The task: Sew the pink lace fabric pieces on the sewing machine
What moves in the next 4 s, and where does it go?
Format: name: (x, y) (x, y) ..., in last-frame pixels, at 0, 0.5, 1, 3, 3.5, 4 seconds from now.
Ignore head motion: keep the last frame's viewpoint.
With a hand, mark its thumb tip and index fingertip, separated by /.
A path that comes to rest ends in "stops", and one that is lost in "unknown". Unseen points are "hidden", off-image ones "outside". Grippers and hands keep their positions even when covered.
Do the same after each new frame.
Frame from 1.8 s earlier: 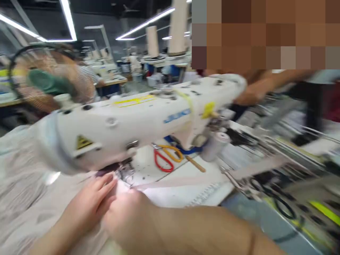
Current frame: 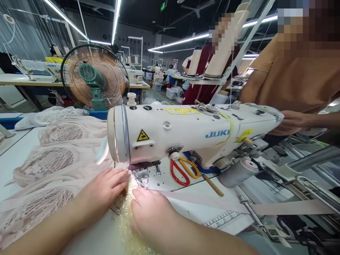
pink lace bra piece: (53, 184) (92, 158) (76, 147) (67, 152) stops
pink lace bra piece: hidden hidden hidden hidden (74, 193) (51, 210)
right hand: (131, 221)/(136, 211) (134, 218)/(140, 221) (131, 212)/(140, 207) unknown

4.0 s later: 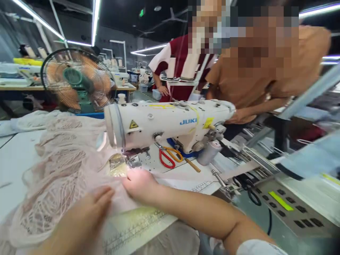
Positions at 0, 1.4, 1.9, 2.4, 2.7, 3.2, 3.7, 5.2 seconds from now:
pink lace bra piece: (56, 202) (44, 209) (48, 205) (55, 202) (51, 198) (56, 186) (42, 210) (57, 195)
left hand: (103, 201)/(114, 190) (128, 182)/(127, 175) (124, 183)/(126, 172) (112, 194)/(127, 183) (108, 185)/(123, 178) (106, 174)/(120, 169) (68, 205)/(81, 187) unknown
right hand: (127, 186)/(129, 188) (135, 210)/(127, 198) (133, 210)/(127, 196) (130, 210)/(124, 194) (131, 211)/(125, 198) (131, 212)/(125, 199) unknown

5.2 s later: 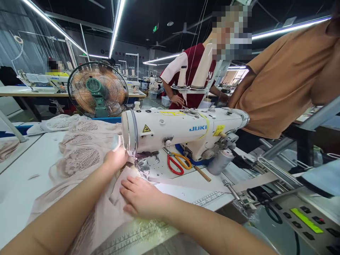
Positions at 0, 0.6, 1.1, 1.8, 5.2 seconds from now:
pink lace bra piece: (77, 186) (74, 186) (75, 184) (75, 180) (92, 140)
right hand: (122, 209)/(120, 190) (137, 217)/(134, 194) (140, 208)/(137, 190) (139, 207)/(136, 184) (138, 189)/(136, 192)

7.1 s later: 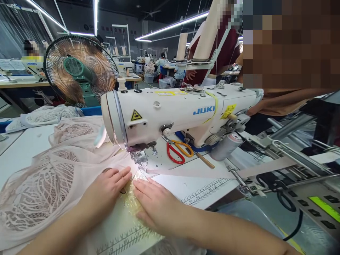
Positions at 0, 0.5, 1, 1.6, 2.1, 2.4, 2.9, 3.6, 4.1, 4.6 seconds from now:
pink lace bra piece: (45, 195) (46, 195) (32, 214) hidden (26, 246) (27, 220) (42, 210) (43, 212) (52, 202) (52, 200)
left hand: (117, 184)/(131, 175) (113, 172)/(127, 165) (99, 178)/(110, 168) outside/(26, 203) (32, 186)/(38, 194) (109, 169)/(117, 160) (117, 162)/(120, 162) (126, 175)/(131, 167) (127, 171)/(130, 166) (127, 201)/(138, 187)
right hand: (135, 216)/(132, 192) (137, 215)/(133, 192) outside (155, 249)/(141, 252) (141, 191)/(135, 191) (126, 206)/(124, 195) (120, 201)/(117, 183) (140, 211)/(136, 190) (139, 208)/(136, 186) (138, 201)/(134, 178)

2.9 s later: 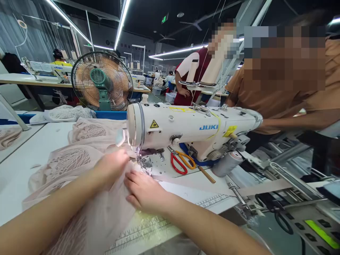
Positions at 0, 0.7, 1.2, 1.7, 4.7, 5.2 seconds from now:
pink lace bra piece: (74, 188) (72, 190) (75, 186) (74, 185) (81, 135) (81, 135)
pink lace bra piece: hidden hidden hidden hidden outside (63, 201)
left hand: (126, 162)/(128, 163) (133, 175)/(137, 169) (134, 172)/(137, 168) (132, 200)/(143, 189) unknown
right hand: (126, 199)/(124, 182) (143, 211)/(141, 191) (143, 208)/(141, 187) (142, 201)/(140, 180) outside (141, 186)/(135, 184)

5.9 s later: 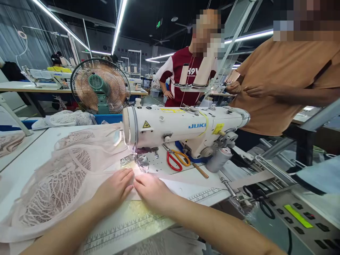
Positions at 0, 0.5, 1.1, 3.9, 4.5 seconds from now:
pink lace bra piece: (56, 191) (61, 186) (64, 181) (83, 187) (80, 182)
left hand: (132, 184)/(136, 174) (138, 175)/(136, 166) (133, 175)/(134, 175) unknown
right hand: (140, 192)/(136, 189) (151, 203)/(144, 199) (141, 201)/(139, 196) (140, 191)/(137, 188) (125, 207)/(120, 190)

